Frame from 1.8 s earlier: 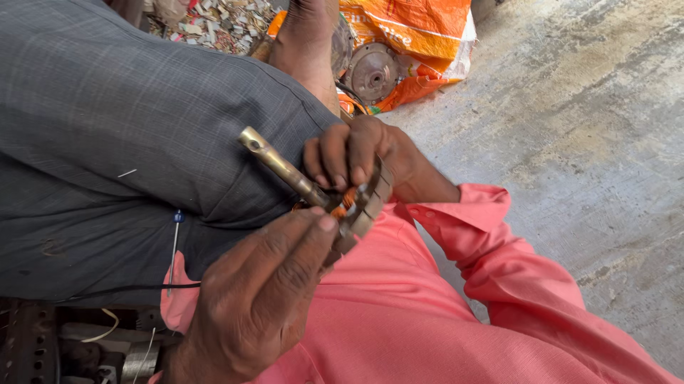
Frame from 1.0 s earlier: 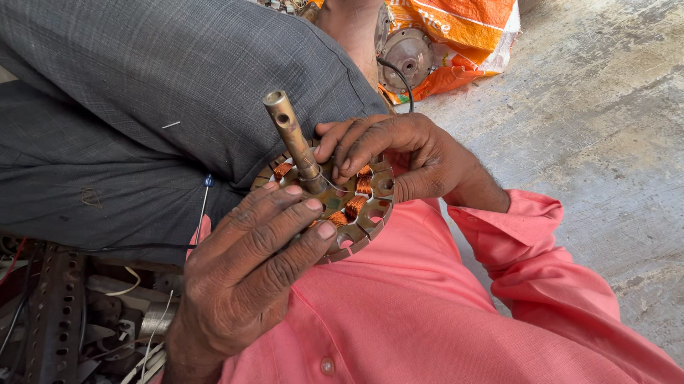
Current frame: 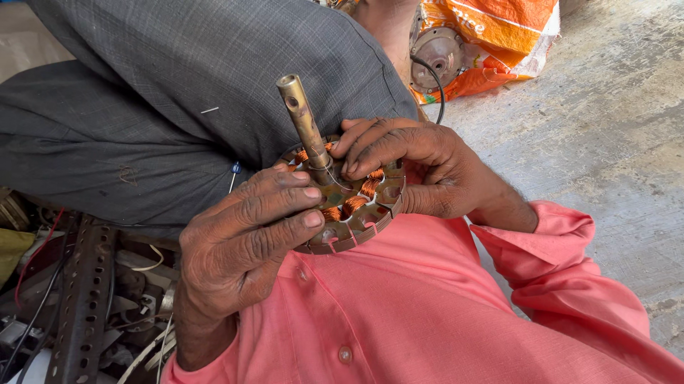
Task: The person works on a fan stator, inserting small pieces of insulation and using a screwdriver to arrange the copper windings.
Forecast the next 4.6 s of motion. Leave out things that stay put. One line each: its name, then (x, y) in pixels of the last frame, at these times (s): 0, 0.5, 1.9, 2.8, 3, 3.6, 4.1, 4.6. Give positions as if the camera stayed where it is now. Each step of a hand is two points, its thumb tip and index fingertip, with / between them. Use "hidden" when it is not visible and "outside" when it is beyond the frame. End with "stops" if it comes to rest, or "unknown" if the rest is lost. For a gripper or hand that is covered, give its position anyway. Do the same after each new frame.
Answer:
fan stator with copper windings and shaft: (333, 190) (333, 194) (308, 196) (292, 199) (287, 199) (280, 198) (279, 207) (283, 236)
left hand: (307, 230)/(314, 218) (304, 228)/(302, 204) (274, 216)/(266, 196) (287, 245)/(270, 206) (278, 243)/(263, 206) (274, 245)/(261, 206) (274, 249)/(258, 212) (308, 267)/(282, 232)
right hand: (381, 213)/(357, 175) (378, 217)/(358, 183) (346, 229)/(328, 182) (329, 239)/(313, 190) (320, 233)/(313, 188) (311, 224)/(309, 186) (334, 284)/(304, 185) (329, 264)/(307, 222)

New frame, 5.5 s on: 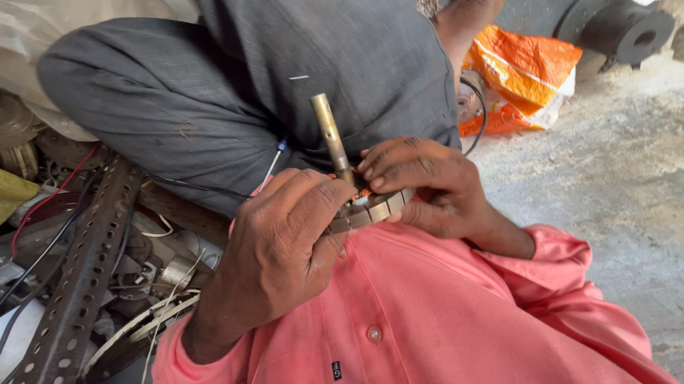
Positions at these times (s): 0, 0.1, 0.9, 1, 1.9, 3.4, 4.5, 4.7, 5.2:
fan stator with copper windings and shaft: (353, 198) (352, 189) (357, 184) (358, 182) (351, 186) (345, 187) (366, 186) (364, 185) (374, 191)
left hand: (337, 232)/(348, 183) (339, 214)/(349, 170) (359, 229)/(353, 187) (357, 224)/(354, 185) (338, 220)/(329, 185) (314, 210)/(314, 204) (342, 216)/(339, 192) (344, 206)/(337, 183) (353, 226)/(350, 193)
right hand: (390, 222)/(377, 187) (387, 209)/(378, 177) (385, 217)/(378, 182) (383, 216)/(377, 183) (383, 217)/(376, 189) (370, 224)/(364, 196) (408, 225)/(396, 199) (409, 220)/(396, 195) (419, 215)/(411, 202)

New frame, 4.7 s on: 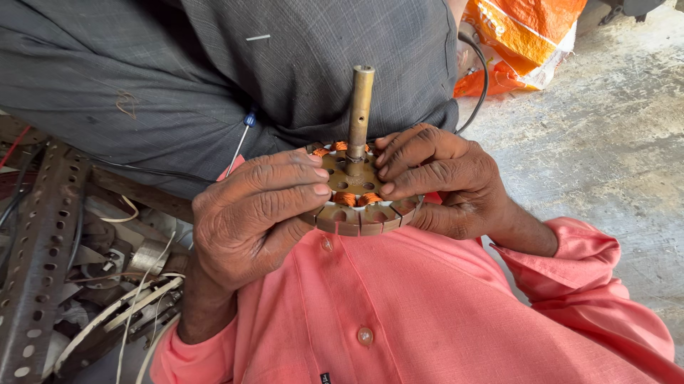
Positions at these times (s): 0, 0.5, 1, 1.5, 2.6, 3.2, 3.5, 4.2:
fan stator with copper windings and shaft: (354, 186) (365, 192) (382, 189) (389, 189) (386, 186) (393, 184) (399, 186) (400, 193)
left hand: (330, 212)/(321, 187) (341, 233)/(337, 198) (371, 231)/(374, 202) (385, 236)/(386, 192) (371, 247)/(384, 213) (353, 210)/(358, 190) (355, 204)/(357, 182) (357, 231)/(351, 212)
right hand: (404, 224)/(390, 196) (416, 218)/(407, 205) (422, 230)/(419, 204) (436, 223)/(431, 199) (430, 233)/(422, 203) (440, 233)/(429, 195) (447, 226)/(432, 191) (459, 219)/(450, 193)

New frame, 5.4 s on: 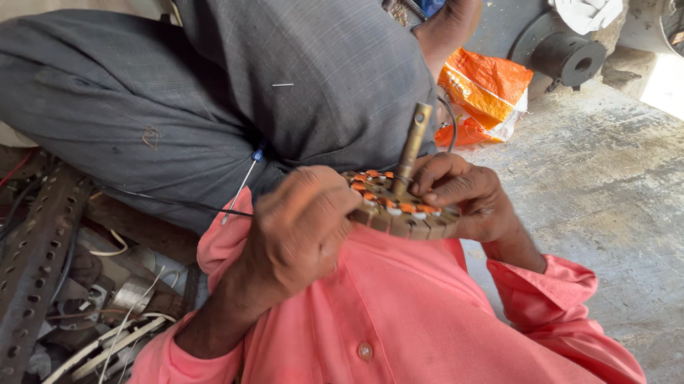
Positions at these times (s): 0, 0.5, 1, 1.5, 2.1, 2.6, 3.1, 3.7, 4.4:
fan stator with copper windings and shaft: (397, 205) (395, 179) (388, 164) (404, 170) (452, 203) (376, 158) (366, 151) (352, 171) (348, 176)
left hand: (346, 212)/(350, 196) (359, 186)/(340, 161) (353, 168)/(349, 149) (383, 177)/(385, 157) (491, 248)/(511, 216) (377, 163)/(368, 134) (353, 157)/(347, 124) (326, 189)/(321, 176) (325, 206)/(322, 198)
right hand: (432, 234)/(431, 204) (426, 209)/(425, 164) (404, 197)/(409, 140) (423, 200)/(422, 157) (469, 226)/(464, 190) (377, 188)/(376, 146) (369, 183)/(391, 145) (367, 212)/(378, 183) (360, 222)/(377, 191)

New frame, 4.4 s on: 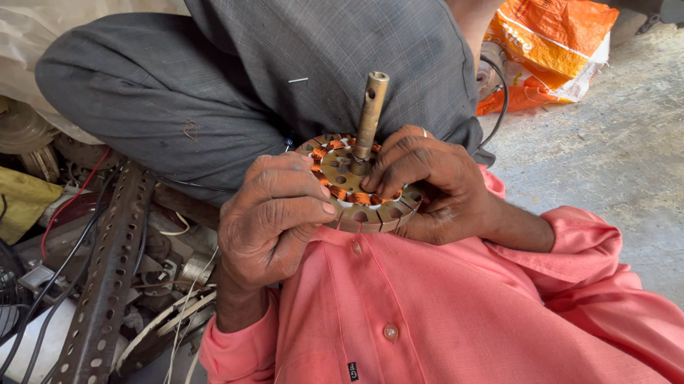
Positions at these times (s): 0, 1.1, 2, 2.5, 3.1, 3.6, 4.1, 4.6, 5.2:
fan stator with copper windings and shaft: (356, 181) (365, 166) (365, 156) (358, 131) (365, 114) (378, 108) (400, 111) (401, 115) (403, 164)
left hand: (333, 213)/(326, 209) (348, 182)/(335, 185) (346, 169)/(344, 166) (325, 124)/(319, 123) (328, 106)/(324, 94) (350, 110)/(344, 95) (382, 135)/(396, 115) (409, 139)/(433, 121) (403, 192)/(439, 179)
right hand: (374, 225)/(387, 195) (365, 192)/(370, 150) (358, 182)/(363, 143) (347, 159)/(351, 113) (362, 159)/(352, 101) (374, 166)/(362, 104) (422, 167)/(404, 106) (417, 166)/(400, 104) (444, 202)/(450, 146)

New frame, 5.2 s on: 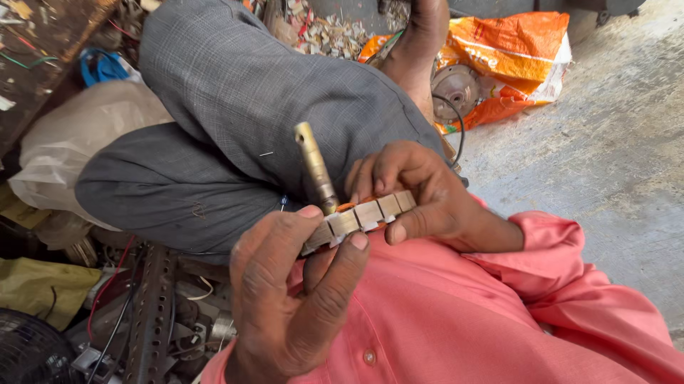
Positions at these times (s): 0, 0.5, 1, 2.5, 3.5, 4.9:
fan stator with copper windings and shaft: (344, 221) (359, 293) (350, 287) (346, 203) (317, 205) (312, 200)
left hand: (346, 247)/(364, 235) (347, 310)/(347, 346) (343, 296)/(350, 297) (222, 243)/(174, 227) outside (337, 277)/(306, 276)
right hand: (394, 243)/(388, 193) (407, 285)/(401, 259) (400, 279)/(396, 255) (418, 175)/(295, 158) (390, 166)/(303, 173) (373, 179)/(294, 152)

